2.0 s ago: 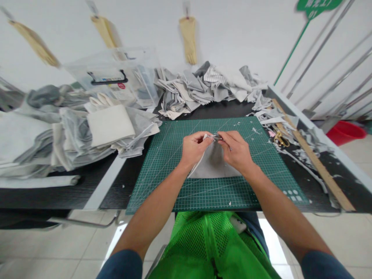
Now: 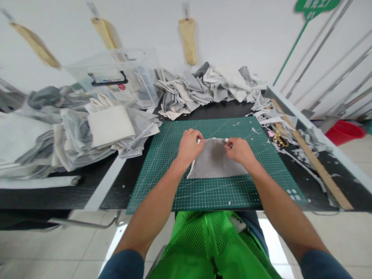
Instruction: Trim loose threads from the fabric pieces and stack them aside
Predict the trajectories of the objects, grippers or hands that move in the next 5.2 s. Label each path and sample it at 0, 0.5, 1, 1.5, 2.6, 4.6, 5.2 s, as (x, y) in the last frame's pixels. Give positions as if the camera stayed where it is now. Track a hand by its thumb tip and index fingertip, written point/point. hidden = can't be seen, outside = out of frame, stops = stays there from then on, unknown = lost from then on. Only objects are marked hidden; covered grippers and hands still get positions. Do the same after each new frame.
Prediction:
black thread snips: (228, 144) (230, 148) (239, 138) (235, 138) (225, 140) (164, 128) (175, 129)
grey fabric piece with white edging: (215, 160) (217, 161) (219, 161) (218, 162) (210, 149) (153, 134) (135, 117)
left hand: (203, 141)/(203, 140) (208, 151)/(208, 155) (208, 152)/(207, 157) (209, 147)/(211, 139) (193, 137)/(188, 129) (143, 134)/(147, 126) (147, 132)/(145, 123)
right hand: (227, 147)/(227, 148) (227, 154)/(228, 153) (235, 139)/(234, 142) (231, 139)/(230, 142) (220, 143)/(222, 147) (156, 130)/(159, 123) (172, 132)/(171, 132)

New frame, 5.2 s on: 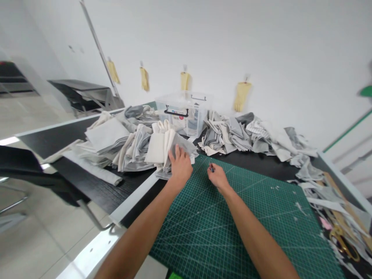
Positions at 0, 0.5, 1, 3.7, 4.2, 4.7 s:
black thread snips: (212, 168) (241, 161) (242, 152) (288, 204) (291, 203) (288, 205)
bunch of grey and white fabric pieces: hidden (239, 131) (240, 131) (263, 204) (256, 208) (250, 207)
left hand: (189, 164)/(191, 154) (230, 157)/(232, 153) (238, 142)/(236, 135) (247, 197)/(245, 184) unknown
right hand: (209, 170)/(207, 169) (237, 160)/(234, 160) (246, 145)/(249, 142) (275, 197)/(272, 189) (277, 196)/(275, 190) (274, 206)/(277, 200)

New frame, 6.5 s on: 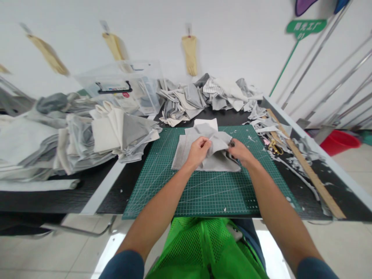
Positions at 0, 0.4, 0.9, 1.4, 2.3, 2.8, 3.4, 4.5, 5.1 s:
black thread snips: (231, 144) (239, 138) (228, 143) (222, 140) (222, 146) stops
bunch of grey and white fabric pieces: (209, 150) (206, 153) stops
left hand: (210, 142)/(209, 146) (208, 143)/(209, 145) (216, 148)/(215, 148) (212, 143)/(213, 142) stops
right hand: (221, 148)/(224, 143) (231, 139)/(233, 136) (217, 144)/(218, 144) (218, 143)/(220, 134) (215, 147)/(213, 143) (214, 148)/(213, 145) (216, 146)/(215, 143) (216, 146)/(214, 145) (215, 147)/(214, 147)

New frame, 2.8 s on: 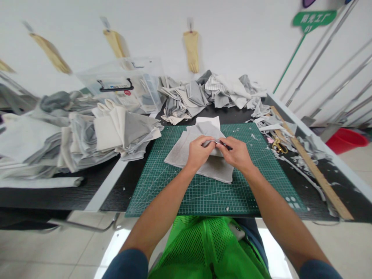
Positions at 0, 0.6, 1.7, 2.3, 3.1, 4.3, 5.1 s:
black thread snips: (224, 145) (227, 143) (224, 143) (226, 145) (224, 144) (232, 145) (226, 150)
bunch of grey and white fabric pieces: (206, 153) (206, 153) (206, 153) (206, 153) (207, 153) (202, 147) (188, 142)
left hand: (213, 143)/(216, 141) (214, 141)/(215, 141) (216, 142)/(217, 142) (215, 143)/(217, 141) (215, 143)/(217, 142) (222, 179)/(229, 165) (213, 158)/(216, 155)
right hand: (217, 146)/(216, 144) (219, 144)/(218, 141) (219, 144)/(216, 143) (218, 145)/(217, 145) (218, 145)/(217, 146) (230, 149)/(230, 153) (222, 152)/(219, 155)

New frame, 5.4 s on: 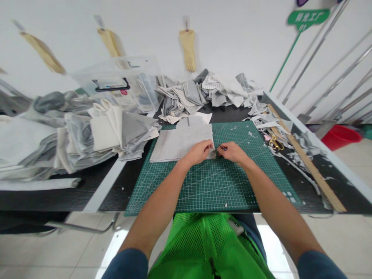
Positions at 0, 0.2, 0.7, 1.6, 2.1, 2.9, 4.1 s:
black thread snips: (223, 148) (220, 148) (226, 139) (226, 141) (221, 140) (219, 143) (219, 143)
left hand: (208, 151)/(213, 151) (208, 151)/(212, 155) (213, 150)/(214, 152) (212, 144)/(213, 147) (210, 140)/(209, 142) (211, 142)/(212, 142) (213, 143)/(213, 144)
right hand: (218, 151)/(219, 155) (214, 153)/(215, 152) (215, 145)/(216, 145) (213, 147)/(217, 147) (216, 143)/(214, 136) (212, 146)/(211, 140) (213, 146)/(212, 142)

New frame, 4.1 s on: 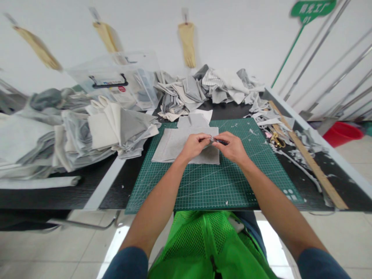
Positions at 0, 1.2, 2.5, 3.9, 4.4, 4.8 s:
black thread snips: (220, 140) (219, 141) (228, 137) (223, 138) (219, 141) (219, 141)
left hand: (213, 140)/(213, 142) (211, 141)/(214, 142) (210, 160)/(215, 162) (210, 143)/(209, 143) (212, 143)/(213, 141) (212, 144)/(213, 142)
right hand: (213, 144)/(212, 140) (213, 144)/(213, 141) (221, 136)/(222, 138) (216, 141)/(216, 136) (214, 143)/(212, 139) (213, 143)/(212, 139)

